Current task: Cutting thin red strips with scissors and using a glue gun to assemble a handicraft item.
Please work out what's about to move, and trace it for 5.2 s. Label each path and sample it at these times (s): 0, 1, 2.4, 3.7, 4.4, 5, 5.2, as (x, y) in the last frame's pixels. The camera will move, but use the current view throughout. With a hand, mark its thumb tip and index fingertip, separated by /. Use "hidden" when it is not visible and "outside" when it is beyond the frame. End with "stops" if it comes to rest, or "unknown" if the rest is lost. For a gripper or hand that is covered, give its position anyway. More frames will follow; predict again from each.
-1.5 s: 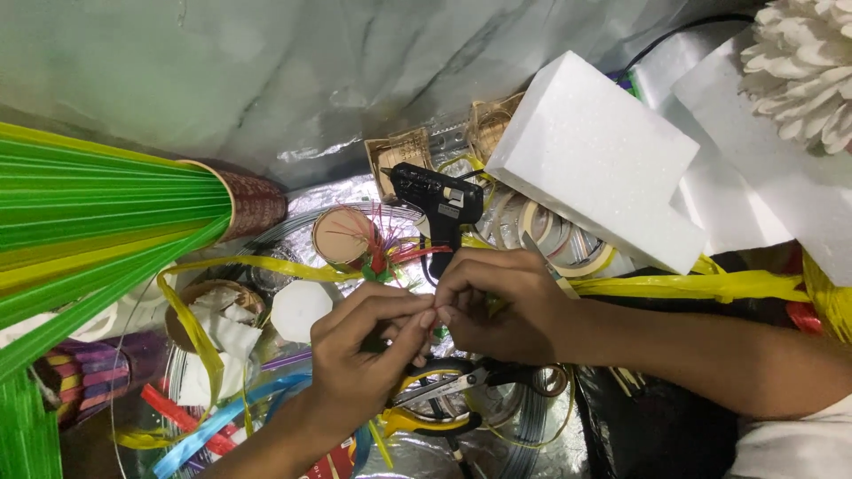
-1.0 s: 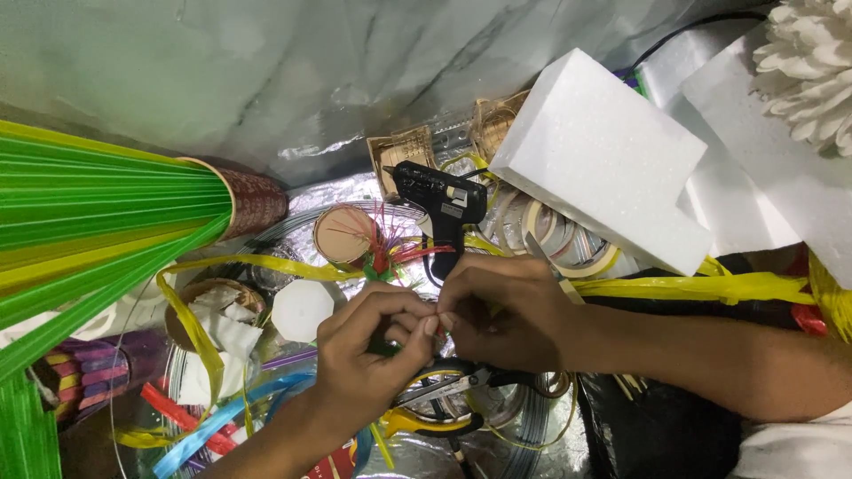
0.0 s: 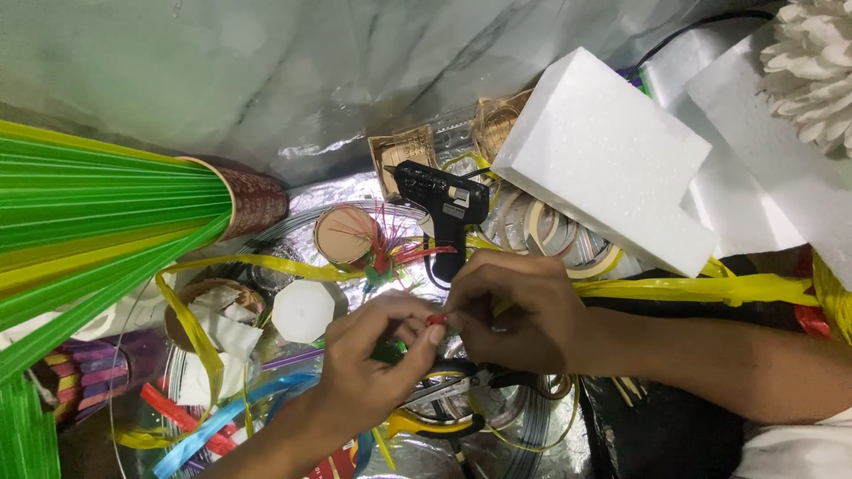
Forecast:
black-handled scissors: (482, 378) (549, 387) (556, 337) stops
left hand: (437, 329)/(437, 316) (408, 321)/(414, 307) (394, 319)/(408, 311) stops
right hand: (450, 318)/(450, 310) (617, 392)/(566, 369) (641, 364)/(568, 331) (630, 363)/(567, 334) (621, 363)/(563, 331) (627, 362)/(565, 330) (634, 368)/(566, 330)

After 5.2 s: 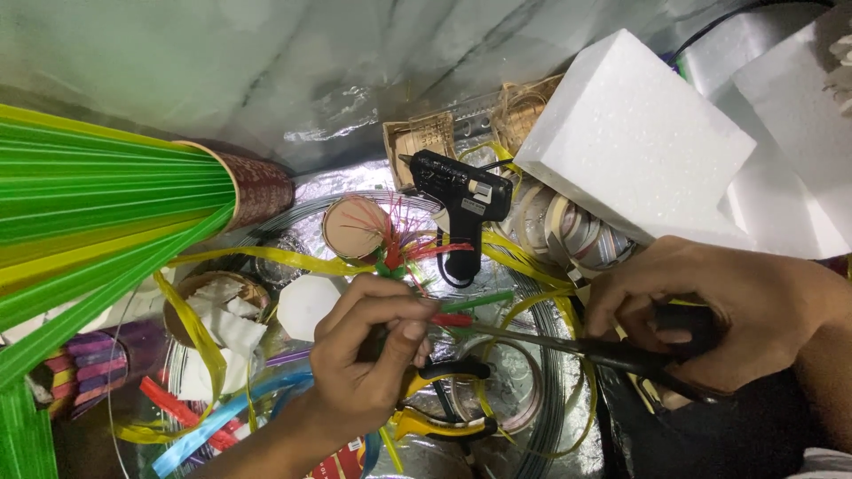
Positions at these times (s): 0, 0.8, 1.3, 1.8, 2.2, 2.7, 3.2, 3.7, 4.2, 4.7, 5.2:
right hand: (669, 384)/(592, 338) (663, 381)/(589, 338) (662, 382)/(591, 338) (658, 379)/(589, 338) (663, 386)/(588, 336) (651, 385)/(591, 341) (653, 375)/(592, 338) (659, 378)/(599, 343) (674, 396)/(604, 338) (658, 389)/(600, 338) (657, 380)/(601, 347)

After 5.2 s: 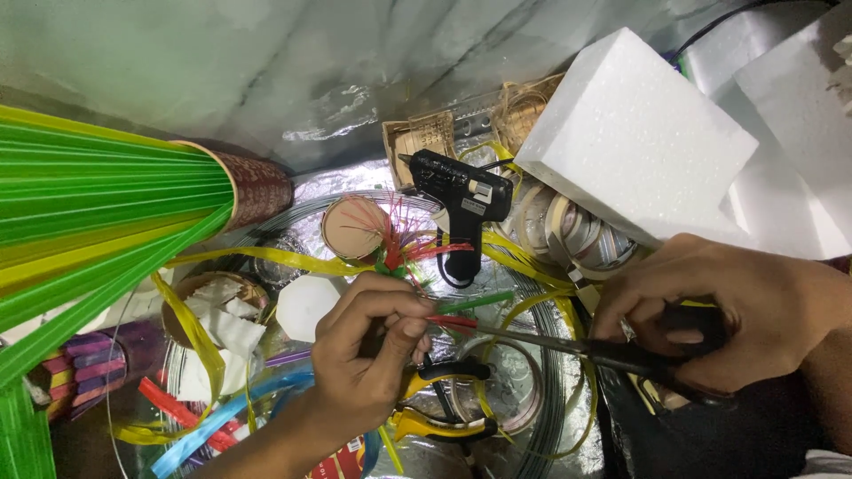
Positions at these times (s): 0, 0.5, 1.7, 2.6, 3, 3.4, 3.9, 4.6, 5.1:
small red plastic strip: (453, 321) (454, 322) (449, 321) (445, 317) (445, 316) (445, 316) (444, 318) (436, 314) (445, 318)
right hand: (659, 382)/(602, 348) (657, 395)/(599, 342) (670, 399)/(608, 343) (678, 396)/(610, 342) (672, 394)/(614, 344) (663, 393)/(612, 343) (658, 389)/(606, 340) (681, 370)/(614, 331) (674, 377)/(611, 337)

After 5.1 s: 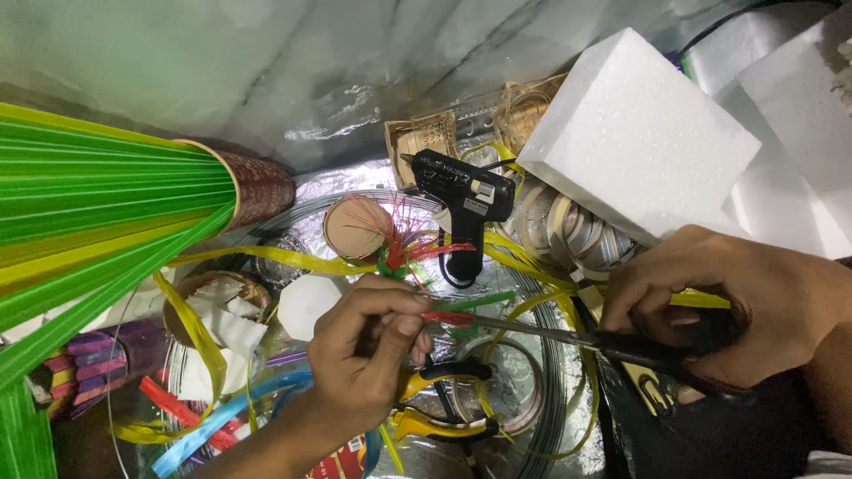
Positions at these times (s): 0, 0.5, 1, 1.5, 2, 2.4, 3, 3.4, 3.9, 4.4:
small red plastic strip: (447, 318) (457, 321) (460, 319) (458, 319) (465, 321) (463, 322) (473, 327) (450, 321) stops
black-handled scissors: (598, 341) (594, 343) (587, 343) (581, 342) (578, 343) (573, 341) (576, 344) (585, 345) (593, 347) (585, 344)
left hand: (409, 314)/(421, 308) (420, 316)/(432, 309) (422, 317)/(436, 308) (418, 315)/(432, 309) (425, 314)/(441, 311) (427, 315)/(441, 311) (430, 325)/(450, 314) (414, 314)/(422, 309) stops
right hand: (677, 379)/(613, 338) (659, 375)/(607, 345) (656, 375)/(601, 338) (649, 372)/(594, 339) (645, 374)/(590, 339) (643, 372)/(588, 335) (641, 374)/(590, 337) (662, 375)/(596, 334) (659, 395)/(607, 342) (650, 373)/(598, 340)

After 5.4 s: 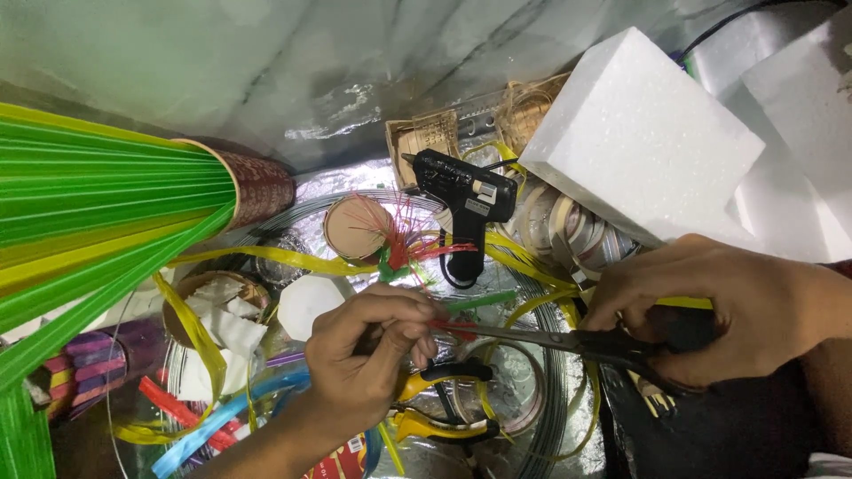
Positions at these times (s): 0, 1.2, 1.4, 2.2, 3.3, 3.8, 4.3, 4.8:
small red plastic strip: (453, 329) (464, 329) (465, 328) (437, 304) (462, 308) (456, 327) (451, 320) (448, 316)
black-handled scissors: (575, 342) (575, 344) (573, 342) (513, 324) hidden hidden hidden hidden
left hand: (414, 322)/(426, 315) (424, 321)/(436, 320) (424, 325)/(436, 320) (409, 324)/(407, 312) (448, 330)/(431, 298) (437, 323)/(439, 321) (426, 324)/(427, 299) (449, 326)/(439, 314)
right hand: (637, 370)/(591, 335) (642, 377)/(591, 334) (640, 371)/(591, 333) (581, 345)/(554, 345) (463, 318)/(446, 299) (454, 345)/(452, 328) (463, 324)/(454, 309) (462, 321)/(451, 300)

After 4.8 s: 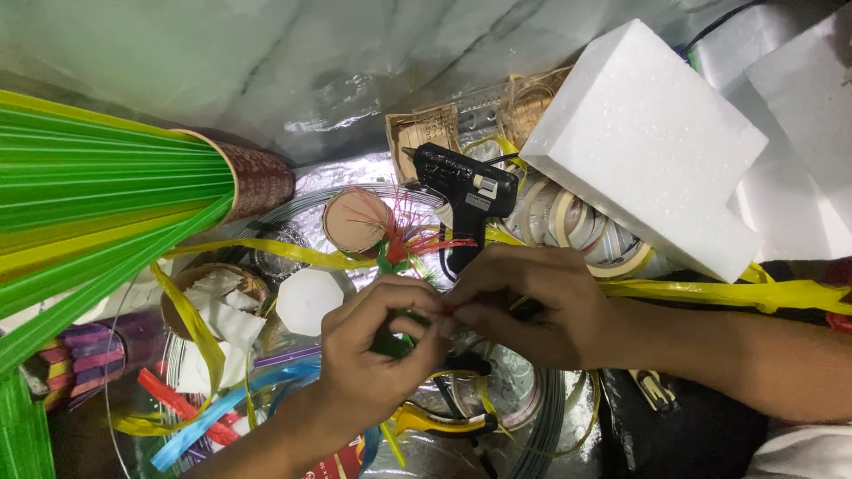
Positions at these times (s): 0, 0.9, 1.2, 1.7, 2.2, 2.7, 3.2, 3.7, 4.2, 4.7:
small red plastic strip: (447, 310) (451, 315) (455, 310) (451, 313) (452, 328) (451, 314) (453, 325) (451, 314) (455, 316) (452, 309)
left hand: (448, 321)/(439, 308) (448, 320)/(440, 320) (444, 316)/(438, 315) (449, 319)/(444, 317) (444, 330)/(441, 327) (443, 317)/(444, 305) (434, 319)/(441, 325) (433, 313)/(438, 314) (425, 311)/(433, 316) (445, 315)/(438, 299)
right hand: (461, 315)/(450, 294) (466, 316)/(465, 307) (464, 327)/(456, 293) (460, 313)/(458, 302) (463, 324)/(463, 319) (455, 325)/(464, 311) (470, 317)/(467, 322) (457, 311)/(458, 310) (455, 320)/(447, 312) (446, 323)/(453, 292)

